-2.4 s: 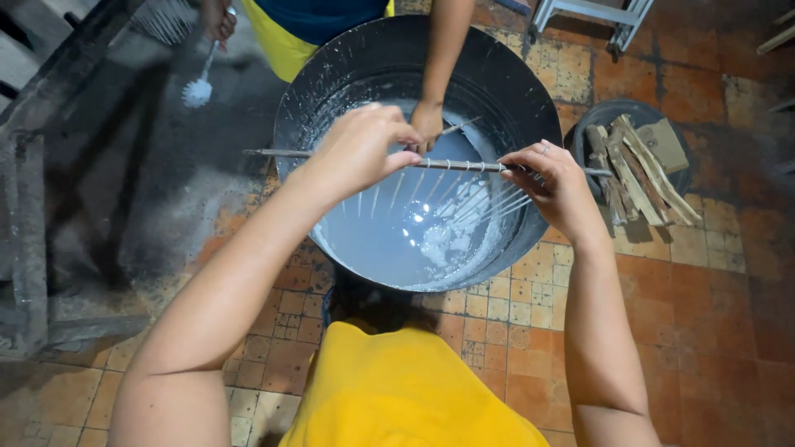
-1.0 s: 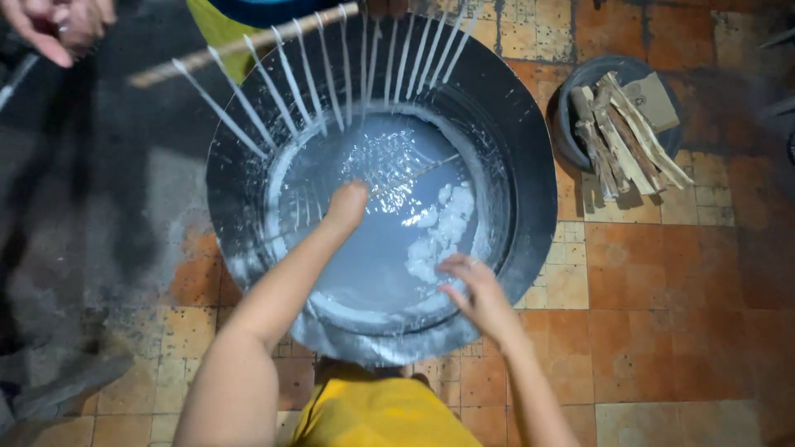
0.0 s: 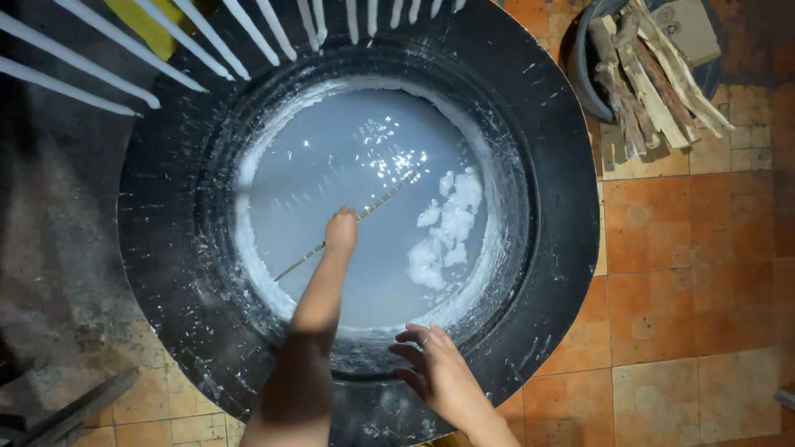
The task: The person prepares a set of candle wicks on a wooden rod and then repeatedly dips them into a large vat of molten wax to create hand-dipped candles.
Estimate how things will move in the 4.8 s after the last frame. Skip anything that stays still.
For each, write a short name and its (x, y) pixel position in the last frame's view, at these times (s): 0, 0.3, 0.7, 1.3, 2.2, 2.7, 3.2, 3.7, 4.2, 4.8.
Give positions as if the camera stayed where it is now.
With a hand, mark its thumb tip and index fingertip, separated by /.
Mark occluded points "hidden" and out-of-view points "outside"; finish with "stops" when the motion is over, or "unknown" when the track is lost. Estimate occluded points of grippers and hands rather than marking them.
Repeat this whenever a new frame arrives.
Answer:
wooden rod with hanging wicks: (352, 223) (352, 226) (340, 214) (341, 351) (363, 393) (357, 230) (368, 229) (358, 232) (360, 260) outside
left hand: (353, 223)/(352, 223) (354, 226)/(356, 223) (335, 211)/(341, 209) (350, 330)/(344, 320) (369, 330)/(363, 322) (359, 224)/(362, 225) (363, 227)/(369, 220) (364, 228)/(369, 225) (360, 263)/(358, 255) outside
right hand: (395, 372)/(404, 332) (401, 373)/(404, 348) (398, 418)/(392, 395) (583, 362)/(605, 334) outside (480, 397)/(472, 370) (440, 370)/(431, 350) (442, 380)/(435, 369) (481, 395)/(477, 387) outside

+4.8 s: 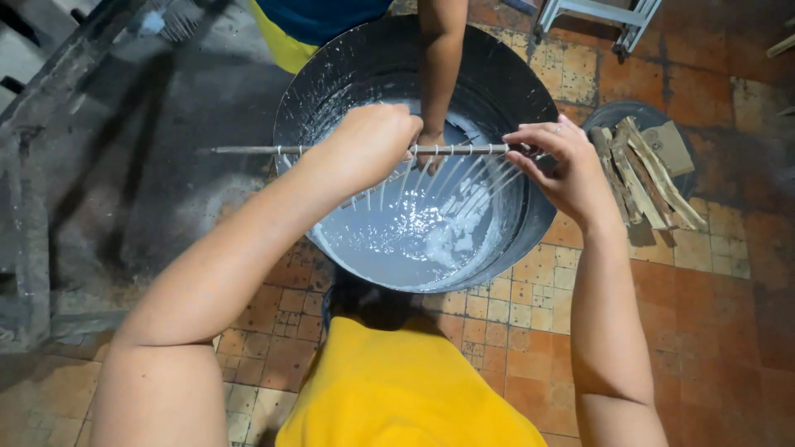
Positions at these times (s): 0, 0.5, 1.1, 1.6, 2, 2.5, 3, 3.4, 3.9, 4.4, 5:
wooden rod with hanging wicks: (407, 150) (418, 159) (423, 164) (433, 170) (410, 159) (387, 169) (387, 203) (384, 178) (404, 114) (418, 137) (430, 138)
left hand: (405, 158)/(403, 145) (420, 165)/(416, 153) (433, 168)/(428, 150) (433, 177)/(433, 170) (419, 167)/(416, 162) (392, 170)/(392, 169) (382, 205)/(390, 204) (382, 175)/(389, 176) (409, 128)/(406, 119) (424, 144)/(421, 139) (419, 145)/(413, 121)
right hand: (508, 156)/(505, 140) (506, 169)/(503, 154) (511, 174)/(516, 165) (506, 180)/(511, 171) (483, 178)/(488, 159) (438, 219)/(437, 204) (422, 229)/(420, 222) (435, 226)/(433, 214) (503, 138)/(507, 118) (480, 153)/(480, 138) (494, 154)/(493, 141)

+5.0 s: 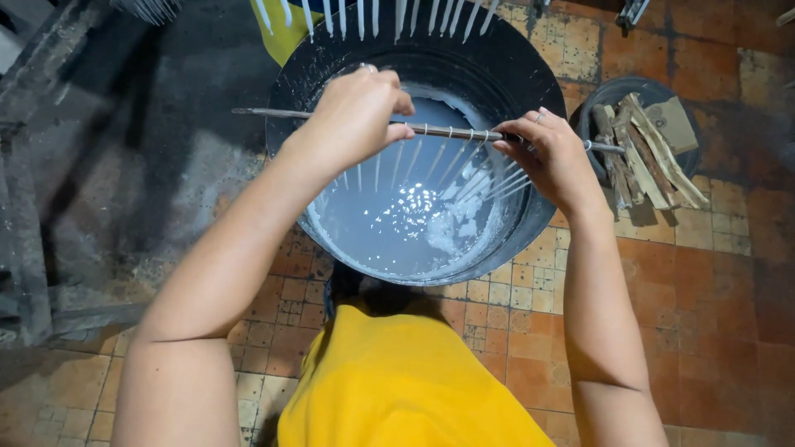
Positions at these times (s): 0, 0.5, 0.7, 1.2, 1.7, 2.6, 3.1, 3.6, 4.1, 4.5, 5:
wooden rod with hanging wicks: (429, 130) (426, 134) (422, 138) (427, 151) (413, 130) (386, 190) (384, 175) (392, 94) (410, 98) (410, 116) (411, 124)
left hand: (417, 139)/(410, 112) (444, 149)/(443, 117) (469, 156)/(469, 128) (441, 165)/(430, 153) (414, 137)/(409, 132) (384, 191)/(392, 188) (382, 170)/(388, 172) (403, 96)/(400, 89) (428, 108)/(428, 97) (438, 125)/(437, 114) (439, 130)/(436, 122)
right hand: (496, 146)/(495, 132) (492, 150)/(490, 137) (487, 153)/(487, 141) (487, 163)/(485, 153) (470, 174)/(470, 149) (420, 230)/(418, 217) (423, 231)/(421, 219) (448, 244)/(445, 228) (563, 122)/(567, 88) (565, 126)/(564, 110) (561, 137)/(565, 118)

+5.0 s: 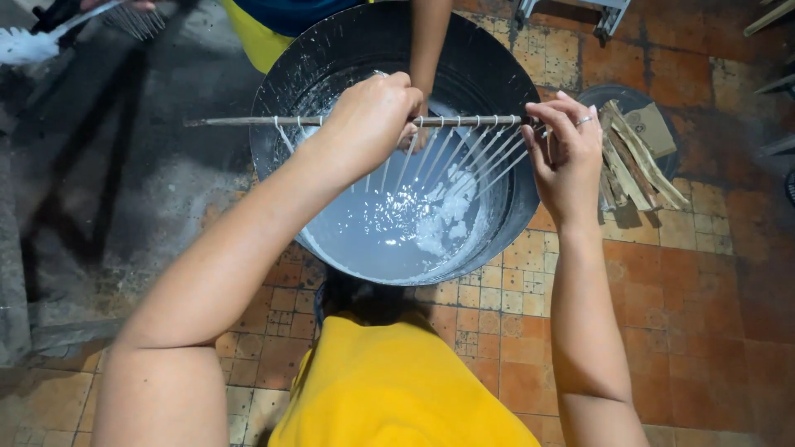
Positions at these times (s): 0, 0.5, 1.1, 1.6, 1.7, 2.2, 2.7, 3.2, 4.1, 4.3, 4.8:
wooden rod with hanging wicks: (383, 120) (405, 144) (386, 144) (371, 195) (372, 198) (375, 177) (380, 97) (382, 79) (402, 54) (394, 8) outside
left hand: (411, 127)/(408, 119) (410, 151)/(406, 142) (390, 147)/(389, 141) (373, 190)/(380, 190) (374, 196)/(380, 195) (371, 177)/(379, 176) (380, 96)/(381, 94) (394, 84)/(388, 77) (407, 55)/(405, 48) (405, 40)/(403, 33) (423, 15)/(422, 12)
right hand: (526, 130)/(528, 111) (527, 159)/(526, 149) (469, 197)/(465, 181) (452, 205)/(449, 195) (452, 208)/(448, 197) (449, 209)/(445, 199) (433, 230)/(427, 219) (428, 254)/(421, 244) (436, 262)/(429, 251) (433, 260)/(427, 249) (429, 252)/(422, 240)

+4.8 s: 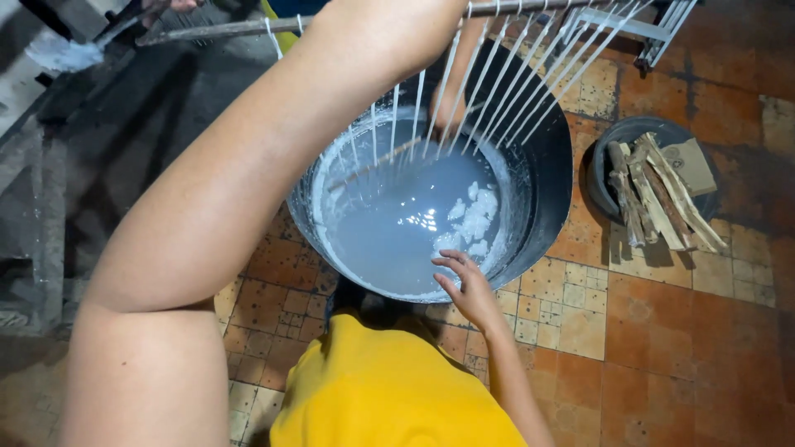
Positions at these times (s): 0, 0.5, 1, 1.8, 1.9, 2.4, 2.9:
wooden rod with hanging wicks: (404, 16) (419, 134) (420, 189) (389, 192) (386, 206) (392, 214) (401, 154)
left hand: (443, 50)/(442, 47) (426, 135)/(429, 133) (418, 183)/(424, 183) (387, 190)/(394, 187) (387, 200)/(394, 198) (390, 214)/(396, 208) (394, 152)/(401, 153)
right hand: (436, 275)/(430, 263) (432, 276)/(428, 264) (426, 276)/(422, 267) (429, 252)/(424, 243) (432, 248)/(428, 238) (431, 248)/(427, 241) (423, 266)/(416, 257)

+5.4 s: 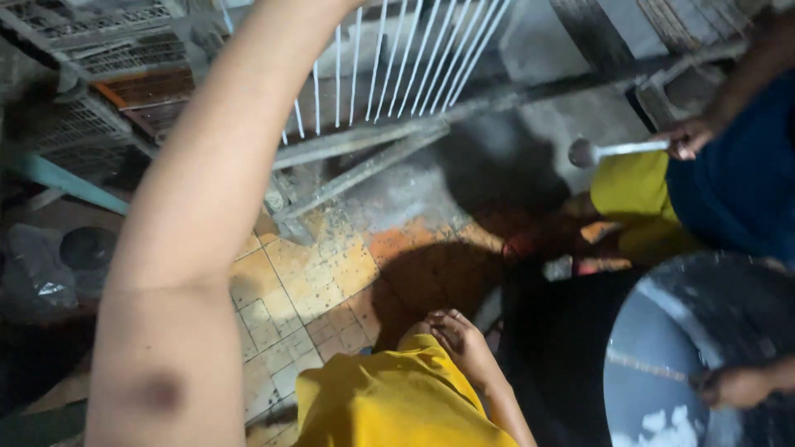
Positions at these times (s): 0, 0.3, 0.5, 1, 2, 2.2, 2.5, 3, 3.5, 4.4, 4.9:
wooden rod with hanging wicks: hidden outside outside (312, 48) (312, 83) (312, 84) (303, 58) stops
right hand: (433, 331)/(426, 327) (446, 255)/(439, 253) (447, 214)/(441, 208) (368, 142)/(365, 123) (350, 164)/(350, 135) (345, 145)/(345, 126) (365, 141)/(367, 118) (474, 107)/(493, 88) (573, 69)/(586, 41) (589, 79)/(611, 68) (622, 68)/(619, 74)

